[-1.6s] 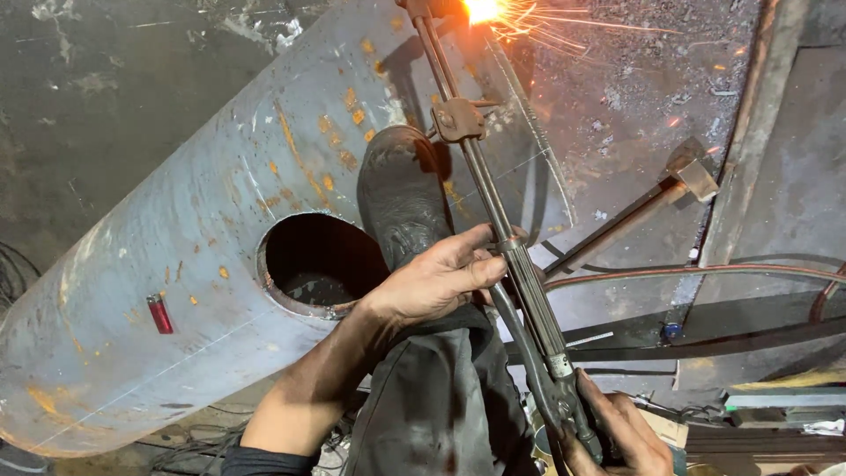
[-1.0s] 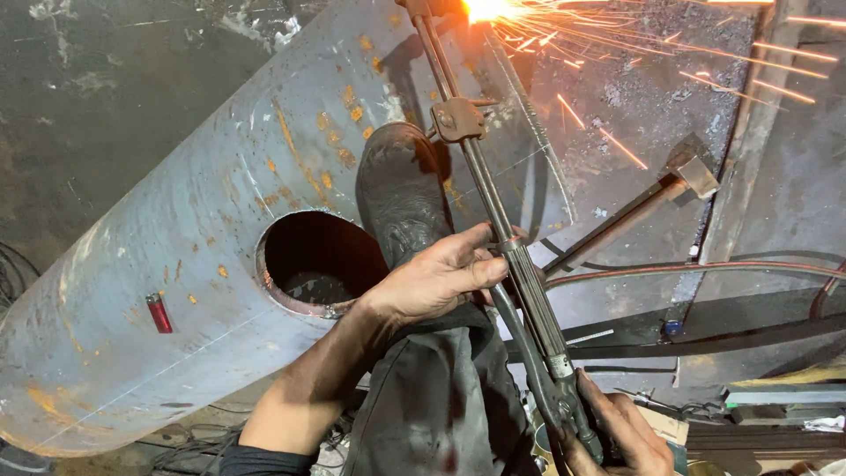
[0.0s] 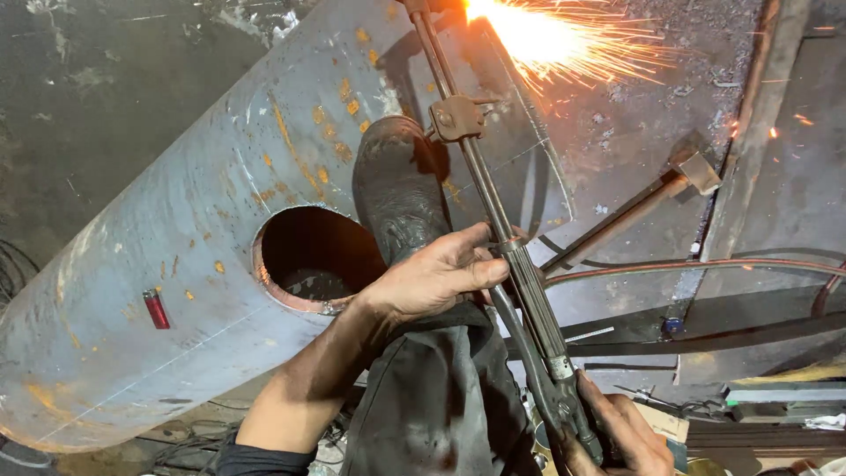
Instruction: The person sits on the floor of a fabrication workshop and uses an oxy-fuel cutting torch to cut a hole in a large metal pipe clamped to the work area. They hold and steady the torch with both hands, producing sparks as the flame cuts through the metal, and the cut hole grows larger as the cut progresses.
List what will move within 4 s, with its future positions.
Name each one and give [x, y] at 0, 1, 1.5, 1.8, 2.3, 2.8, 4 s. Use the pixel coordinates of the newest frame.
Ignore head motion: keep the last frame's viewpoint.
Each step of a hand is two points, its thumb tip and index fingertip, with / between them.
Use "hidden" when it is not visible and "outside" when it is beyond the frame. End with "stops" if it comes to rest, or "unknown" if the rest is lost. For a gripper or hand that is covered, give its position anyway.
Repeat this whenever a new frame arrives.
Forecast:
left hand: [499, 265]/[521, 239] [504, 271]/[527, 241] [505, 274]/[527, 243] [505, 274]/[527, 244] [506, 275]/[528, 246] [506, 277]/[527, 246] [508, 285]/[529, 251]

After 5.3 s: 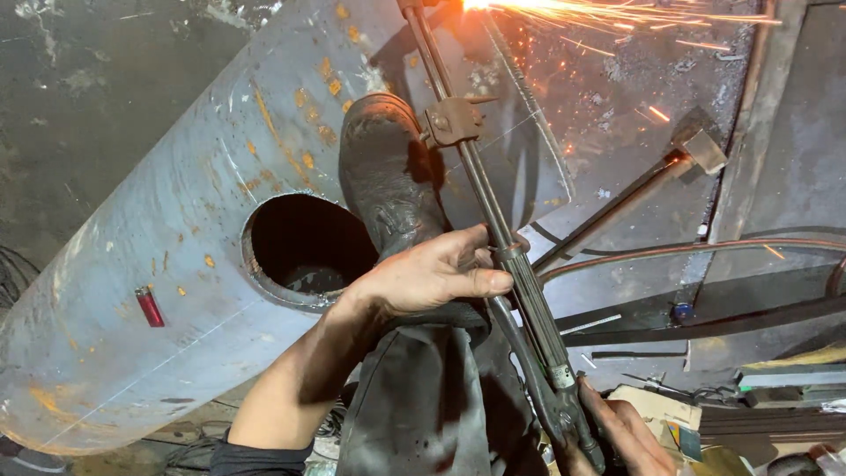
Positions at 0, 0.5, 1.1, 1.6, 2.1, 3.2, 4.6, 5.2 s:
left hand: [502, 280]/[523, 252] [505, 282]/[525, 252] [508, 284]/[525, 257] [505, 287]/[525, 259] [505, 287]/[522, 258] [506, 291]/[525, 259] [508, 292]/[522, 268] [505, 295]/[521, 271]

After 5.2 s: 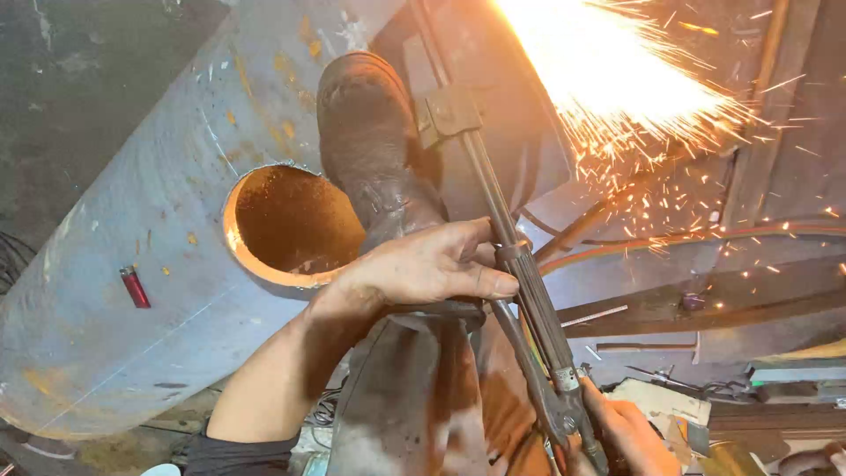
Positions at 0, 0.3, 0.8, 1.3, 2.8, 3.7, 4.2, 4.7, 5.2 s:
left hand: [505, 288]/[522, 263] [509, 290]/[525, 256] [508, 297]/[525, 262] [507, 297]/[524, 261] [508, 304]/[529, 266] [508, 305]/[526, 266] stops
right hand: [580, 432]/[593, 385] [582, 435]/[589, 382] [582, 439]/[593, 386] [584, 444]/[592, 395] [576, 442]/[585, 392] [569, 442]/[582, 390] [572, 444]/[581, 395] stops

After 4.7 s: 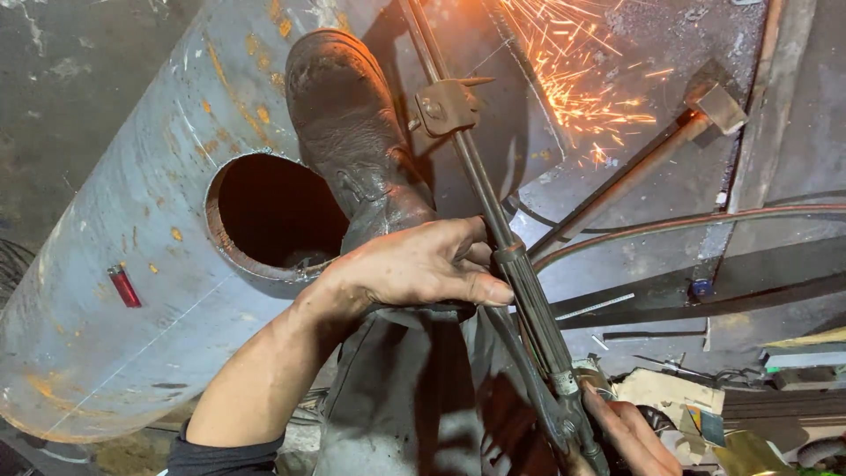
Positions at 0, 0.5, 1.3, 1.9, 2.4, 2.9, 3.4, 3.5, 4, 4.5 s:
left hand: [504, 295]/[521, 257] [502, 297]/[523, 255] [508, 299]/[523, 261] [505, 299]/[523, 261] [504, 304]/[520, 260] [505, 302]/[526, 258] [503, 304]/[522, 262] [504, 304]/[523, 259] [501, 307]/[522, 258] [484, 317]/[508, 241]
right hand: [581, 439]/[589, 381] [580, 443]/[589, 384] [586, 445]/[589, 395] [578, 444]/[583, 385] [581, 449]/[583, 388] [578, 448]/[580, 385] [575, 442]/[578, 386] [577, 439]/[577, 386] [568, 445]/[581, 386] [565, 420]/[580, 378]

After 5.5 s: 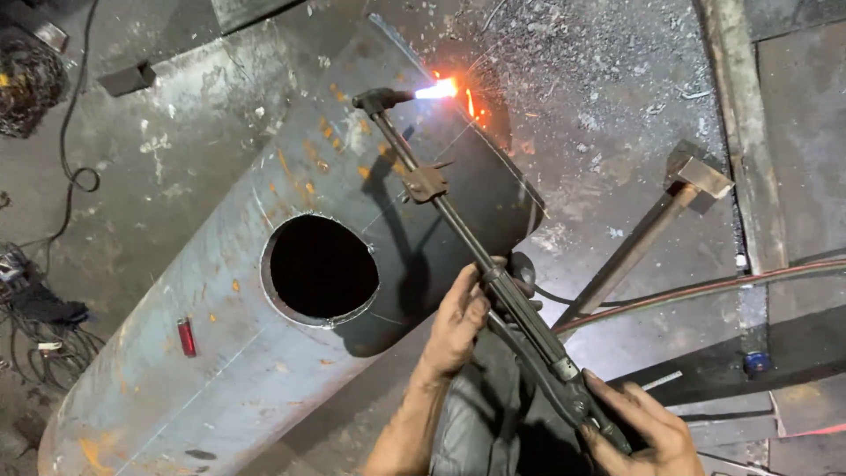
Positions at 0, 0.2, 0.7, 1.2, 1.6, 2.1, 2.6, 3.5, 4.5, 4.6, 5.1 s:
oxy-fuel cutting torch: [485, 264] [483, 265] [486, 273] [491, 275] [490, 273] [491, 273] [486, 274] [485, 277] stops
left hand: [485, 302]/[501, 264] [476, 297]/[501, 259] [476, 300]/[499, 263] [475, 307]/[502, 264] [478, 310]/[501, 264] [473, 311]/[502, 265] [470, 315]/[501, 267] [471, 315]/[502, 269] [474, 321]/[504, 274] stops
right hand: [589, 433]/[593, 374] [579, 428]/[588, 374] [566, 430]/[578, 383] [573, 427]/[584, 376] [569, 425]/[580, 378] [574, 429]/[582, 380] [568, 426]/[577, 383] [571, 435]/[574, 390] [588, 439]/[575, 408] stops

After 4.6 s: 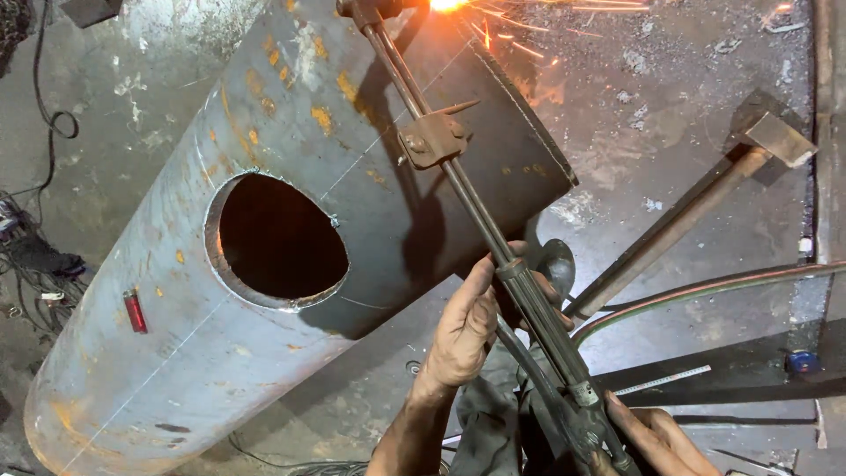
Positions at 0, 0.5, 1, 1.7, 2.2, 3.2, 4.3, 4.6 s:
left hand: [477, 306]/[522, 248] [478, 309]/[521, 247] [482, 309]/[523, 249] [480, 310]/[521, 248] [482, 311]/[523, 248] [488, 313]/[524, 255] stops
right hand: [629, 443]/[613, 408] [625, 447]/[614, 404] [623, 448]/[603, 402] [618, 451]/[612, 403] [627, 452]/[612, 413] [605, 449]/[608, 400] [616, 453]/[604, 398] [618, 453]/[606, 404]

